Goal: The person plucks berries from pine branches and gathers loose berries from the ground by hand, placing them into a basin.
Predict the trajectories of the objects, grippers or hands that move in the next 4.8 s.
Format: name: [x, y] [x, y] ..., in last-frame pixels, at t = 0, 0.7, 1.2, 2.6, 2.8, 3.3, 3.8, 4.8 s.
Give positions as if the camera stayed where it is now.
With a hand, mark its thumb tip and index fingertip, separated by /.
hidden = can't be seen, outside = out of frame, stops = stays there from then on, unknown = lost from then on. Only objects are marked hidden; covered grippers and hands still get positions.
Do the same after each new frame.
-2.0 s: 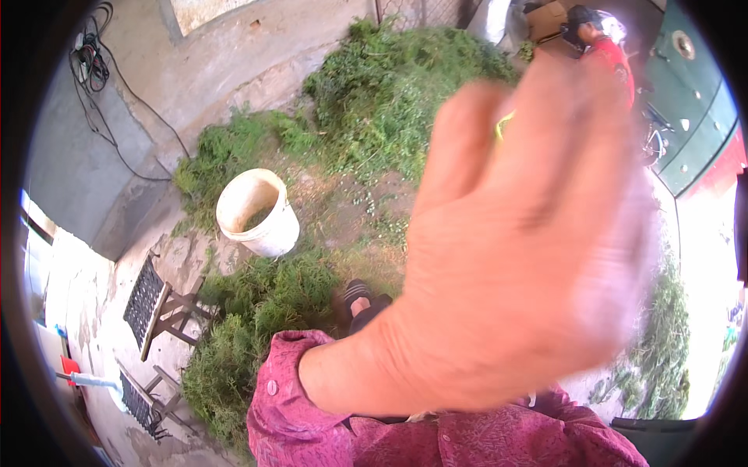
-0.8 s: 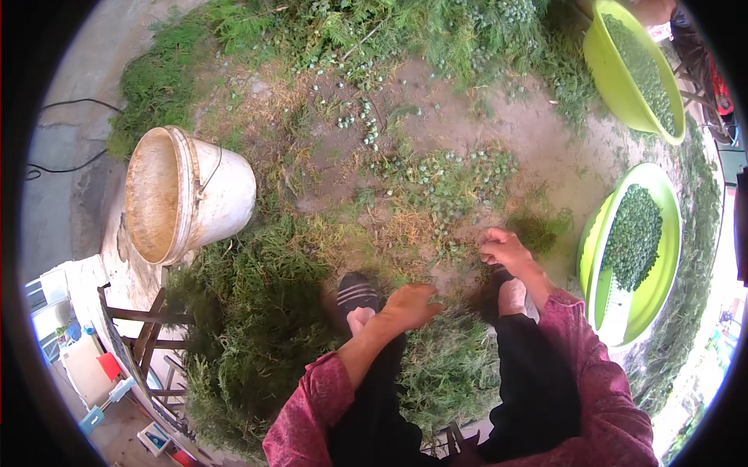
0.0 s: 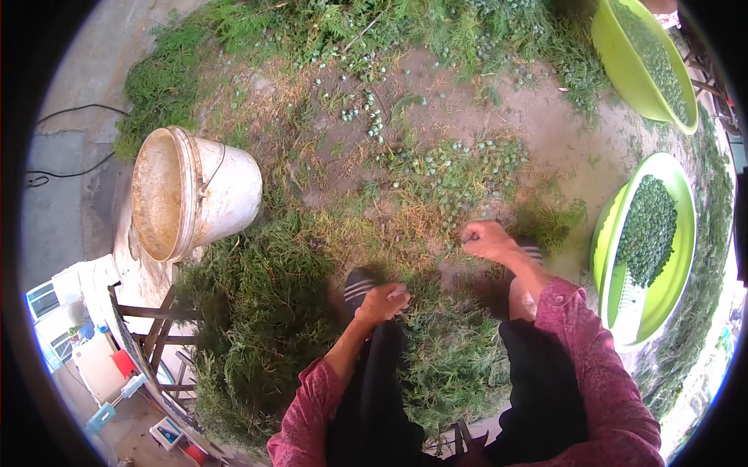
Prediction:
handful of green berries: [471, 238] [476, 249] [442, 259] hidden hidden [442, 269] [436, 267] [472, 223]
left hand: [407, 297]/[404, 295] [409, 293]/[405, 289] [446, 269]/[440, 248] [438, 300]/[433, 290] [439, 301]/[433, 292] [451, 277]/[444, 257] [440, 273]/[440, 274] [448, 305]/[445, 288]
right hand: [465, 247]/[468, 239] [469, 234]/[462, 238] [444, 233]/[427, 257] [449, 253]/[455, 244] [456, 249]/[463, 240] [456, 271]/[454, 273] [440, 264]/[440, 270] [466, 226]/[468, 223]

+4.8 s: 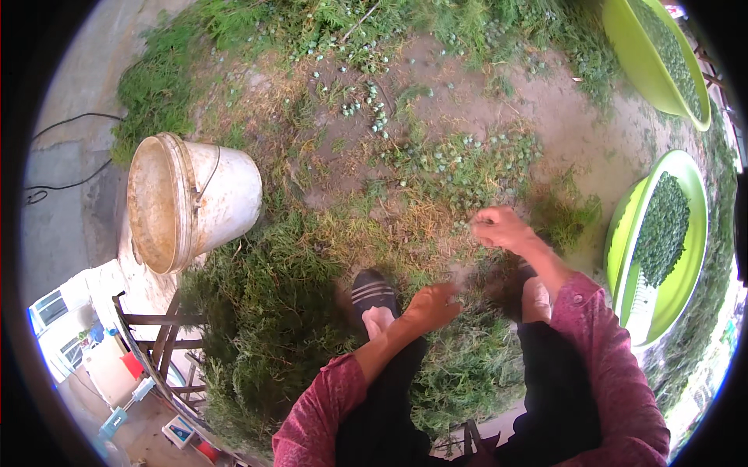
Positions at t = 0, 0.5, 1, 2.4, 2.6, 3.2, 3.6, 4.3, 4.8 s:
handful of green berries: [484, 223] [493, 233] [503, 243] hidden [481, 233] hidden hidden hidden hidden
handful of green berries: hidden hidden hidden hidden hidden hidden hidden [501, 210] [493, 229]
left hand: [459, 308]/[456, 291] [461, 309]/[456, 293] [460, 308]/[455, 292] [458, 309]/[453, 296] [457, 308]/[451, 294] [455, 311]/[450, 299] [450, 308]/[445, 297] [453, 311]/[448, 301] [460, 292]/[453, 283]
right hand: [478, 226]/[480, 223] [464, 228]/[466, 227] [494, 232]/[486, 231] [469, 231]/[475, 227] [473, 238]/[478, 235] [455, 235]/[463, 231] [604, 215]/[606, 204] [499, 217]/[507, 201] [488, 235]/[492, 225]

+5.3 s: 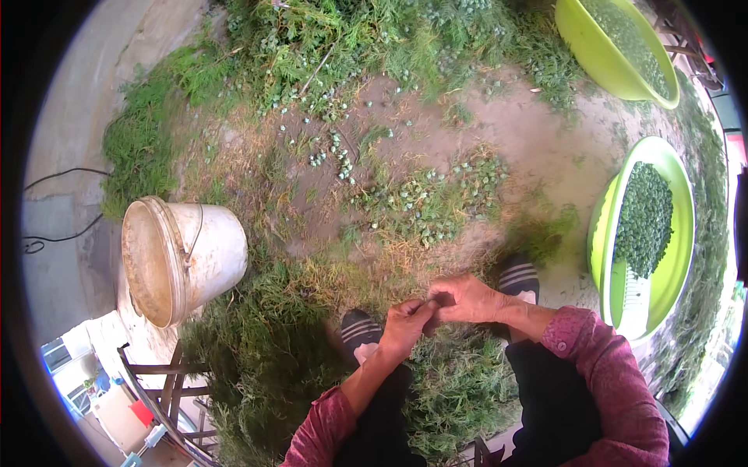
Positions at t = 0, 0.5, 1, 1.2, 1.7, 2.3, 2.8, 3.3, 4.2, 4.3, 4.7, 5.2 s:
handful of green berries: [437, 301] [627, 219] hidden hidden hidden hidden hidden hidden hidden hidden hidden hidden
handful of green berries: hidden hidden hidden hidden hidden [502, 227] [498, 239] [473, 242] [461, 244] [460, 244] [455, 246] [433, 288]
left hand: [430, 303]/[434, 313] [440, 323]/[435, 333] [435, 336]/[430, 331] [405, 339]/[399, 333] [407, 346]/[396, 344] [408, 345]/[396, 342] [407, 344]/[396, 342] [408, 345]/[396, 342] [407, 345]/[395, 342] [407, 345]/[395, 341] [410, 342]/[399, 337] [439, 304]/[429, 302]
right hand: [437, 313]/[435, 296] [603, 219]/[611, 200] [452, 242]/[454, 204] [455, 300]/[448, 268] [481, 230]/[484, 218] [489, 234]/[493, 230] [487, 247]/[486, 236] [470, 248]/[473, 240] [479, 245]/[478, 241] [476, 241]/[475, 238] [450, 254]/[453, 246] [436, 290]/[434, 288]

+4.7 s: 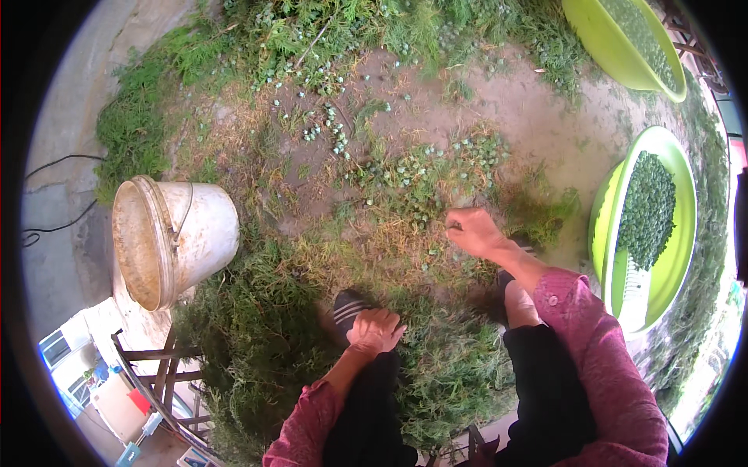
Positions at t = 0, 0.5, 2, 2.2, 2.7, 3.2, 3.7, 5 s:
handful of green berries: [453, 226] [430, 270] hidden hidden [459, 285] [477, 277] [438, 299] [479, 239]
left hand: [405, 326]/[394, 320] [436, 287]/[426, 284] [447, 342]/[438, 330] [448, 342]/[438, 330] [452, 299]/[450, 294] [442, 297]/[447, 302] [423, 282]/[446, 290] [445, 348]/[443, 330]
right hand: [449, 235]/[451, 227] [433, 272]/[431, 270] [465, 263]/[469, 259] [469, 268]/[471, 262] [461, 293]/[457, 288] [459, 271]/[454, 272] [443, 309]/[448, 295] [468, 244]/[468, 245]

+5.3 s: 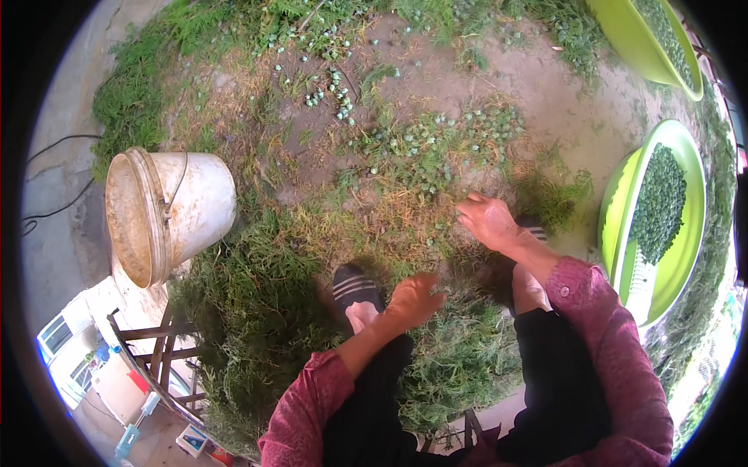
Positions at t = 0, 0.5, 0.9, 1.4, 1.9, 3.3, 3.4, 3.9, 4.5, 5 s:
small green berry sprig: hidden [431, 243] [431, 247] [436, 256] [440, 263] hidden hidden hidden hidden hidden
handful of green berries: hidden hidden hidden hidden hidden hidden hidden hidden [512, 191] [489, 198]
left hand: [441, 298]/[436, 280] [433, 249]/[426, 237] [432, 252]/[427, 240] [437, 260]/[434, 254] [445, 265]/[442, 257] outside/[432, 449] [441, 453]/[445, 433] [453, 461]/[467, 439] [460, 466]/[471, 444] [463, 464]/[476, 445]
right hand: [464, 219]/[467, 215] [458, 236]/[461, 236] [443, 231]/[444, 227] [475, 174]/[478, 186] [465, 193]/[475, 190] [505, 182]/[512, 142] [467, 165]/[476, 129] [500, 195]/[501, 182] [509, 177]/[508, 178] [486, 201]/[488, 196]

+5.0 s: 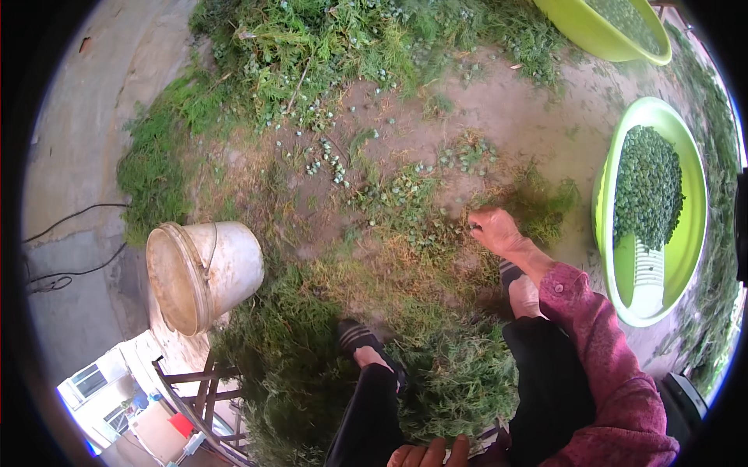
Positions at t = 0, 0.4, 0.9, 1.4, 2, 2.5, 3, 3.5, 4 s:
handful of green berries: [475, 226] [490, 230] [461, 234] hidden hidden [461, 221] [466, 222] [457, 228] [475, 238]
left hand: [456, 465]/[461, 446] [450, 463]/[456, 446] [443, 465]/[448, 445] stops
right hand: [472, 230]/[473, 225] [481, 227]/[479, 225] [461, 239]/[458, 231] [475, 226]/[468, 226] [454, 206]/[460, 207] [458, 227]/[461, 220] [461, 227]/[465, 221] [450, 234]/[453, 229] [458, 229]/[461, 235]

